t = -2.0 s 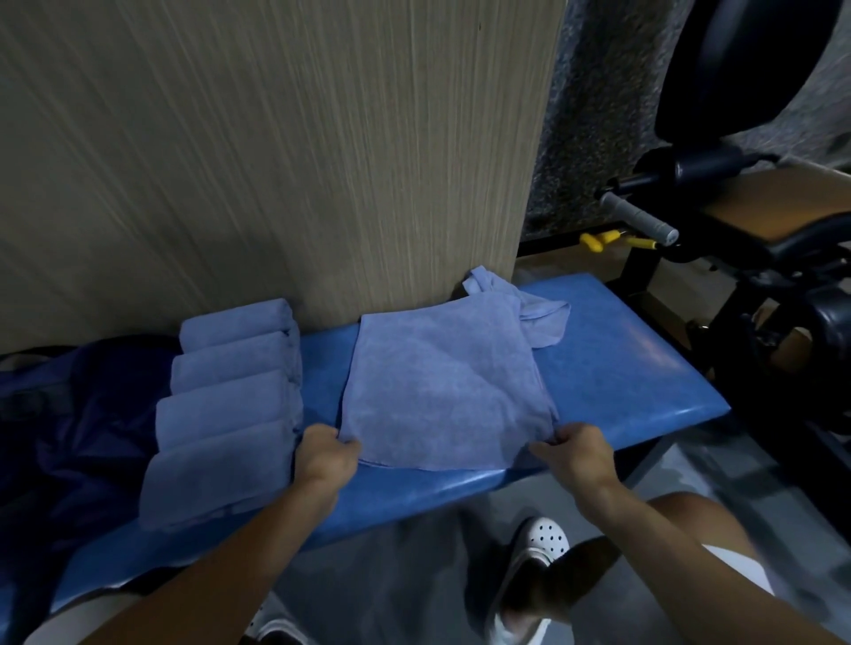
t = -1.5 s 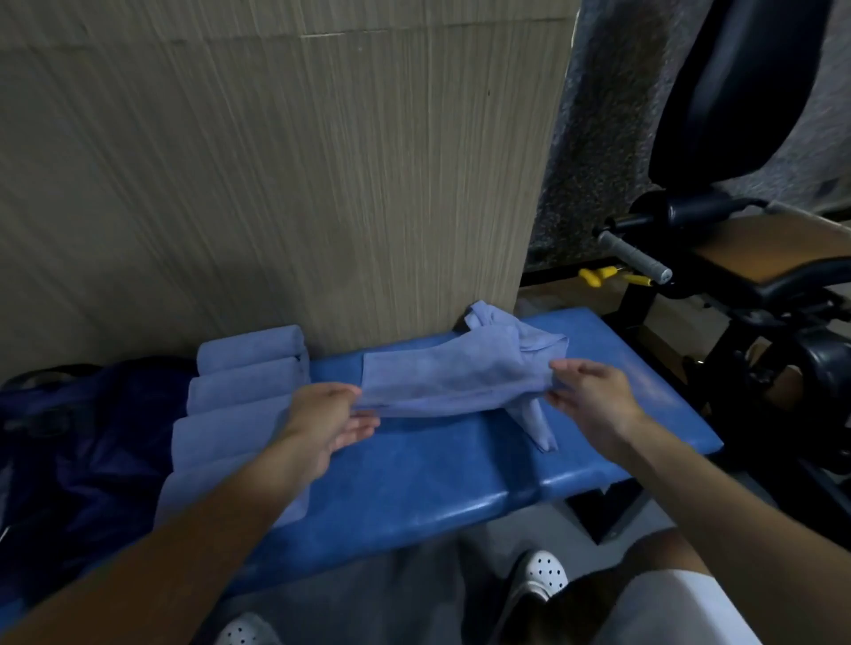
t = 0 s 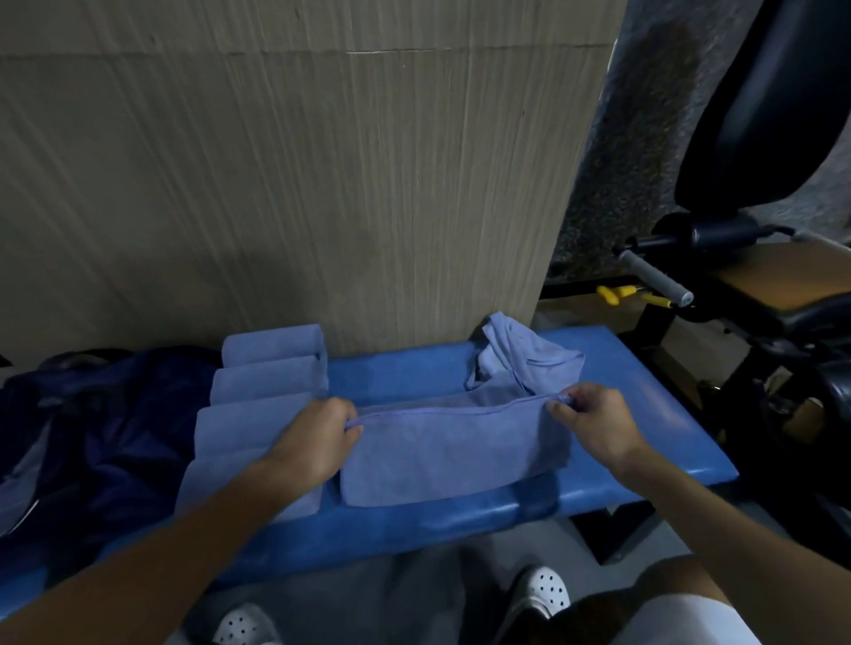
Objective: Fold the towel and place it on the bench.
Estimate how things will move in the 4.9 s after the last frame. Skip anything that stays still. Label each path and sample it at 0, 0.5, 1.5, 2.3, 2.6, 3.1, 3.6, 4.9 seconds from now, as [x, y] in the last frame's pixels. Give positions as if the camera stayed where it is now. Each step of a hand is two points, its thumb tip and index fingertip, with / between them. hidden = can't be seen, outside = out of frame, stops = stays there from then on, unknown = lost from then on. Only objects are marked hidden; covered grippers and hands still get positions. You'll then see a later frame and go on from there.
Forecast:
light blue towel: [455, 450] [446, 439] [458, 429] [463, 440] [465, 437] [476, 430] [481, 435] [439, 431]
left hand: [354, 421]/[345, 437] [343, 403]/[350, 407] [478, 457]/[481, 417] [465, 408]/[469, 414] [469, 405]/[454, 389] [464, 426]/[469, 391] [475, 455]/[474, 409] [435, 427]/[426, 391]
right hand: [551, 404]/[563, 412] [514, 372]/[518, 381] [524, 432]/[546, 448] [487, 461]/[485, 437] [498, 471]/[476, 453] [486, 456]/[480, 465] [489, 456]/[505, 469] [460, 498]/[443, 444]

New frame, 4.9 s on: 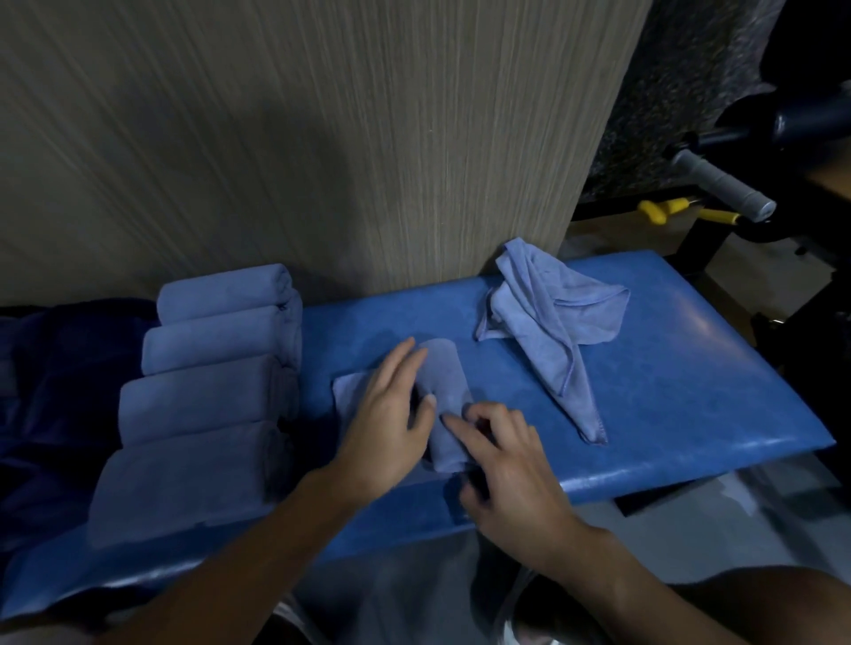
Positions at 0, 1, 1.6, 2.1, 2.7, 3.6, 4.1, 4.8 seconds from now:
light blue towel: [439, 399] [450, 399] [421, 420] [431, 422] [446, 389] [221, 268] [234, 280] [259, 273]
left hand: [434, 394]/[422, 347] [415, 413]/[403, 338] [395, 417]/[408, 380] [410, 434]/[405, 372] [410, 397]/[409, 370] [155, 265]/[155, 280] [171, 275]/[161, 271] [211, 247]/[212, 242]
right hand: [467, 484]/[444, 416] [465, 419]/[477, 382] [427, 437]/[439, 410] [428, 449]/[470, 373] [472, 417]/[491, 367] [231, 254]/[246, 265] [256, 257]/[266, 276] [329, 232]/[335, 270]

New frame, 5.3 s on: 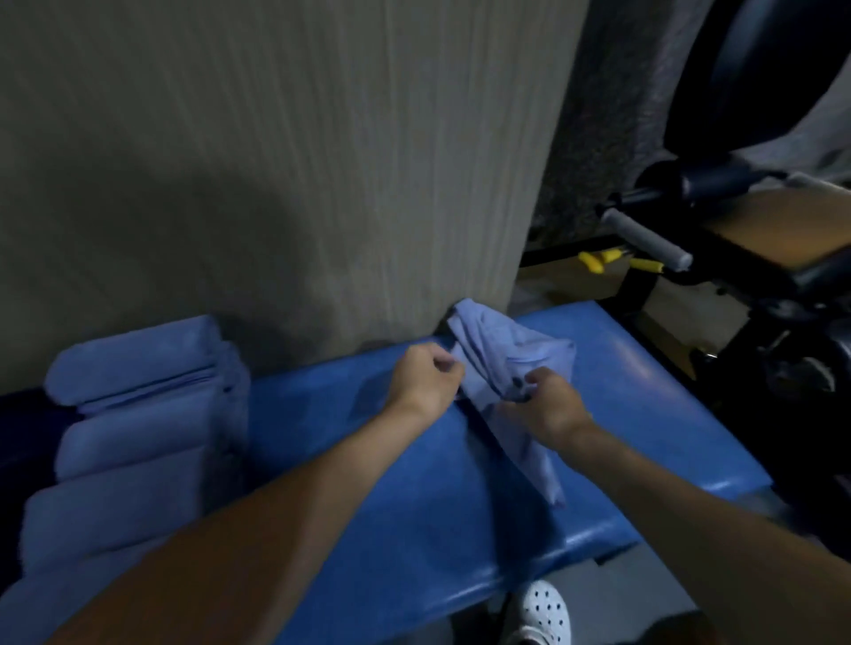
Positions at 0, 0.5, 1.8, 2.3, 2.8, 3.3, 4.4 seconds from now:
light blue towel: [508, 366] [508, 372] [392, 488] [415, 472] [418, 439] [423, 440] [412, 437]
left hand: [457, 370]/[458, 374] [474, 365]/[476, 373] [240, 403]/[282, 461] [230, 417]/[239, 464] [189, 391]/[174, 434] [131, 357]/[124, 369] [5, 278]/[9, 281]
right hand: [493, 403]/[519, 391] [487, 431]/[503, 429] [540, 398]/[523, 394] [597, 327]/[610, 308] [661, 284]/[649, 244] [637, 271]/[646, 252] [707, 283]/[703, 279]

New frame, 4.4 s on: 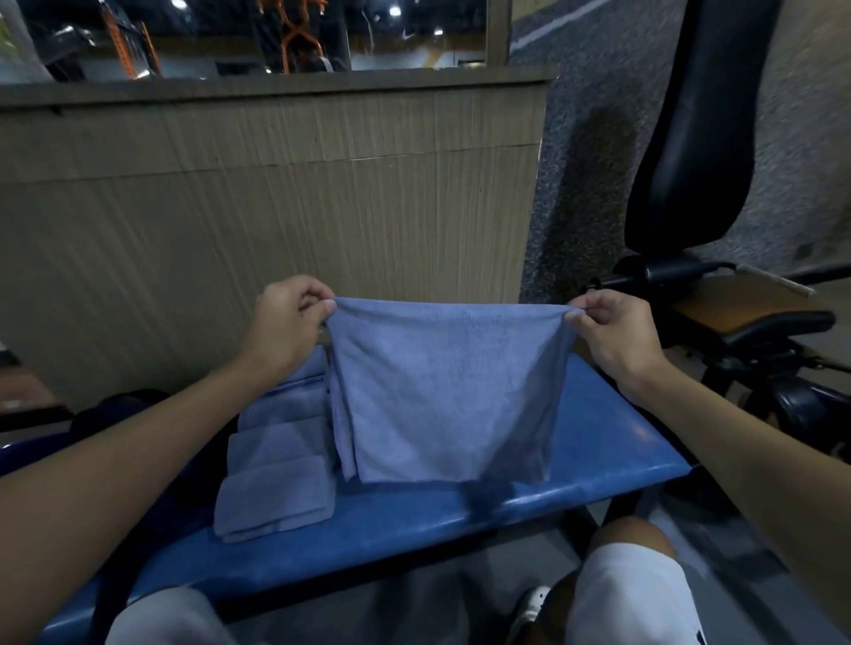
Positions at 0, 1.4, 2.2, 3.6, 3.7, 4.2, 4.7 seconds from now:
light blue towel: [449, 388] [482, 436] [478, 432] [485, 410] [483, 389] [478, 377] [461, 312]
left hand: [325, 302]/[332, 302] [406, 425]/[398, 438] [392, 455]/[395, 463] [398, 398]/[398, 399] [393, 367]/[392, 368] [386, 322]/[387, 323] [369, 276]/[371, 277]
right hand: [568, 313]/[567, 312] [567, 434]/[578, 448] [557, 468]/[566, 477] [580, 394]/[589, 387] [581, 368]/[589, 359] [587, 325]/[595, 319] [563, 269]/[571, 264]

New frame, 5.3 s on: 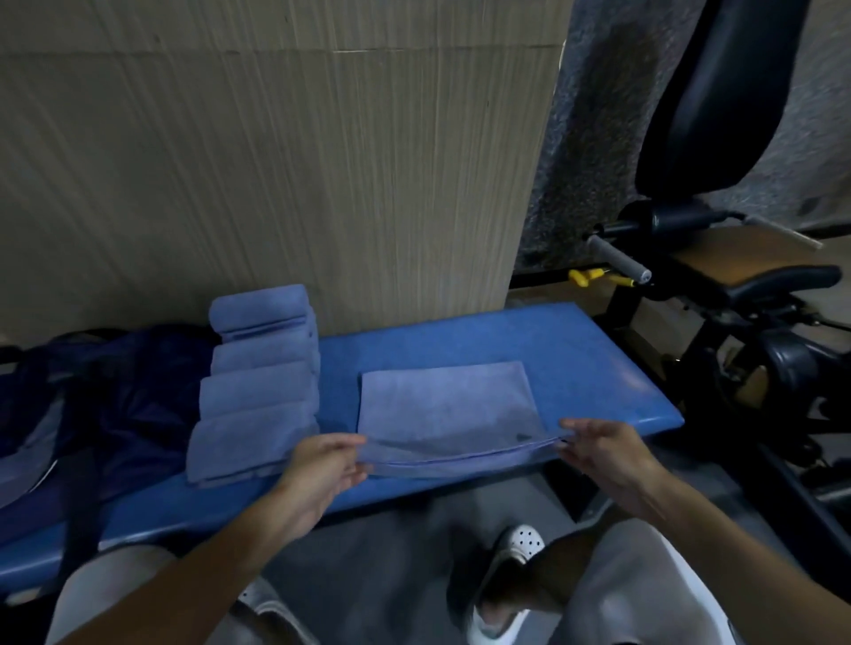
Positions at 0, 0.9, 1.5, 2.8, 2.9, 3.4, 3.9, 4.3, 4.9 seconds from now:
light blue towel: [452, 419] [448, 401] [461, 404] [459, 396] [458, 399] [454, 399] [453, 401] [465, 409] [469, 406]
left hand: [354, 458]/[365, 444] [366, 374]/[353, 384] [449, 399]/[456, 378] [504, 365]/[496, 378] [483, 373]/[482, 379] [462, 384]/[475, 360] [465, 417]/[461, 371] [487, 380]/[481, 344] [455, 380]/[455, 358]
right hand: [565, 447]/[559, 428] [517, 361]/[523, 368] [520, 381]/[536, 395] [480, 408]/[481, 387] [487, 400]/[485, 389] [477, 428]/[471, 413] [467, 411]/[491, 419] [507, 405]/[507, 396] [508, 394]/[510, 378]

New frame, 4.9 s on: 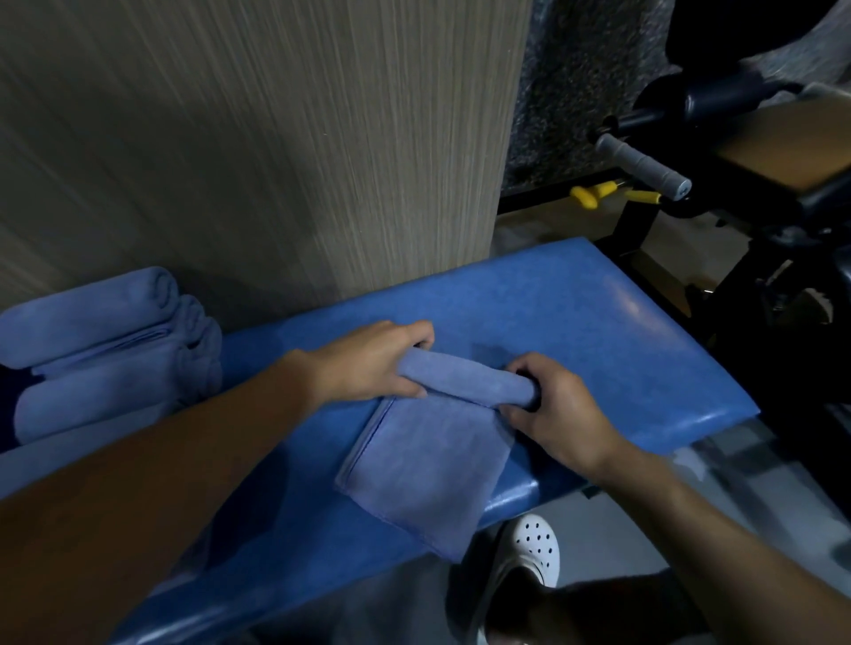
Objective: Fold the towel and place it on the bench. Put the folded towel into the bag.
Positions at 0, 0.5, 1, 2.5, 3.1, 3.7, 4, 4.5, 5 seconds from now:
light blue towel: [445, 432] [435, 452] [440, 445] [414, 399] [97, 373] [125, 373] [127, 379] [163, 365] [163, 365]
left hand: [423, 392]/[419, 357] [366, 402]/[425, 375] [417, 424]/[416, 363] [357, 407]/[359, 389] outside [14, 387]/[10, 400] outside outside outside
right hand: [502, 407]/[505, 384] [496, 412]/[486, 406] [479, 450]/[495, 380] [442, 410]/[460, 376] [80, 357]/[121, 359] [111, 353]/[143, 366] [98, 346]/[163, 340] outside outside

